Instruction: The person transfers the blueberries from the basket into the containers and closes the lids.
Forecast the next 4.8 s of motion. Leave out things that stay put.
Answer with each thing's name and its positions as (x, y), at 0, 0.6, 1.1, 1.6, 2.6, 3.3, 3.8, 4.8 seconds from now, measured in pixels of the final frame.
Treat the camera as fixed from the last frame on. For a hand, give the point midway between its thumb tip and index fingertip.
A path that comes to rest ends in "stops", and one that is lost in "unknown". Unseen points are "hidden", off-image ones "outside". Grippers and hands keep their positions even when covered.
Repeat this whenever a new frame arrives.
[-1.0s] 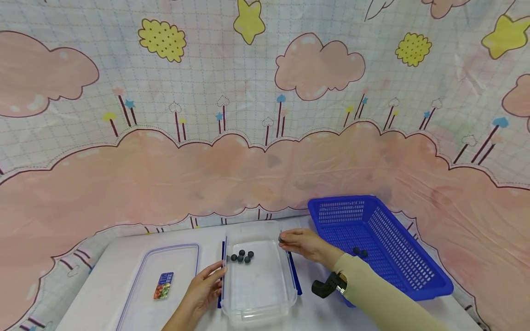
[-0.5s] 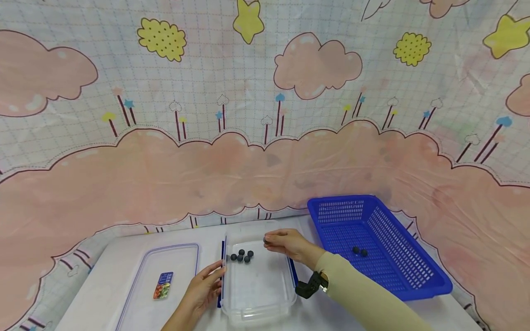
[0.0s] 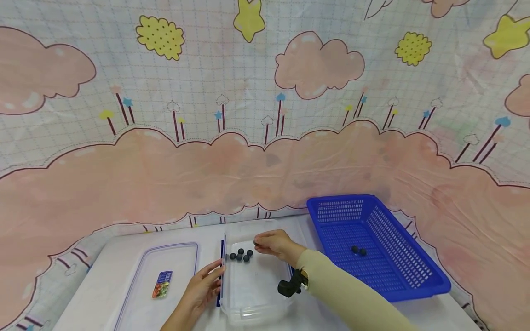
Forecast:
blueberry: (255, 242) (253, 254) (252, 257) stops
blueberry: (363, 252) (363, 252) (363, 252) (363, 252) (363, 252) (363, 251) (367, 246) (350, 239)
right hand: (249, 240) (246, 251) (248, 252) (273, 226) (357, 249) (359, 251) (361, 244) (345, 241)

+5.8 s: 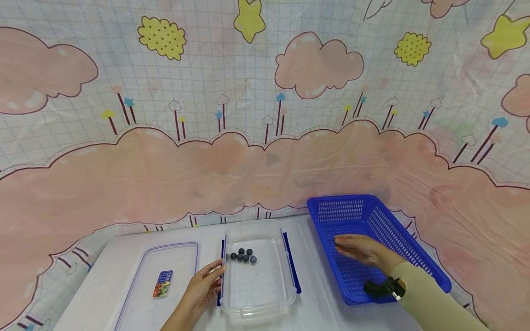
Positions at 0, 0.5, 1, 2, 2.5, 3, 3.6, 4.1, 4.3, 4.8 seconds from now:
blueberry: (335, 240) (330, 242) (325, 241) (295, 238) (289, 234) (279, 237) (263, 235) (253, 238) (249, 241) (254, 251)
right hand: (328, 240) (324, 242) (320, 241) (292, 237) (286, 234) (275, 237) (259, 234) (247, 239) (244, 241) (247, 249)

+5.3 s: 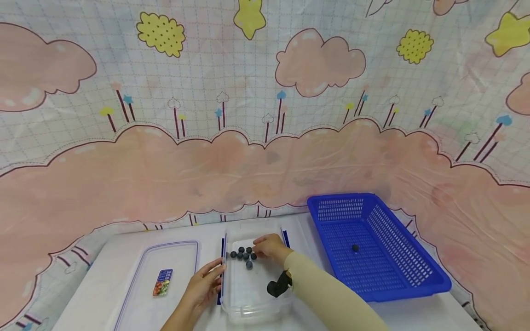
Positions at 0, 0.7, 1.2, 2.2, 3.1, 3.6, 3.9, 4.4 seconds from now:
blueberry: (253, 257) (267, 265) stops
blueberry: (355, 247) (355, 247) (355, 247) (354, 246) (339, 231) (331, 231) (325, 231) (319, 233)
right hand: (247, 246) (314, 204) (353, 228) (352, 246) (334, 231) (324, 231) (321, 232) (314, 234)

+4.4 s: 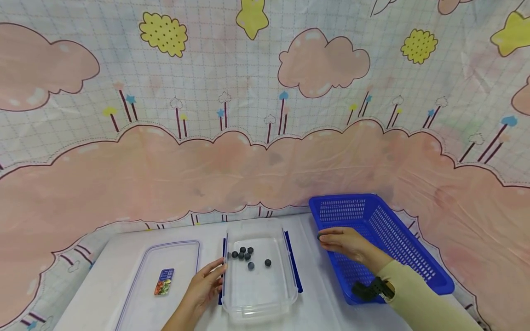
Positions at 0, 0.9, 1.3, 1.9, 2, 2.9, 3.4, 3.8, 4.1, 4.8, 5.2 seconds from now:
blueberry: (320, 235) (296, 237) (283, 240) (269, 237) (267, 237) (258, 252) stops
left hand: (220, 262) (219, 263) (220, 264) (219, 263) (220, 263) (220, 263) (219, 263) (218, 264) (173, 264) (124, 288) (121, 291)
right hand: (315, 236) (292, 237) (279, 238) (263, 237) (261, 236) (251, 251) (252, 253) (243, 239) (200, 266) unknown

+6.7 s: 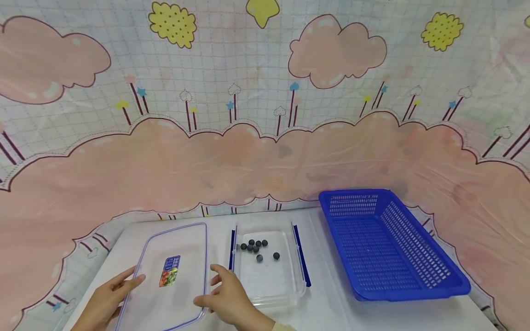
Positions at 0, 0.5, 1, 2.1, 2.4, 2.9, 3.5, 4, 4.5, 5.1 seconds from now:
clear plastic lid with blue trim and label: (169, 273) (187, 263) (208, 259) (253, 251) (259, 250) (264, 248) stops
left hand: (134, 270) (148, 260) (170, 257) (217, 247) (224, 245) (230, 245) stops
right hand: (197, 281) (218, 270) (238, 265) (279, 255) (285, 254) (289, 253) stops

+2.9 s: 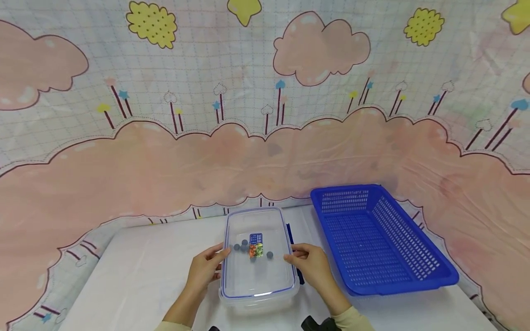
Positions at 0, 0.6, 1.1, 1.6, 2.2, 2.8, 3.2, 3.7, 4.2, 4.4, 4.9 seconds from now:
left hand: (222, 247) (223, 246) (223, 248) (223, 248) (223, 248) (215, 254) (214, 251) (222, 247) stops

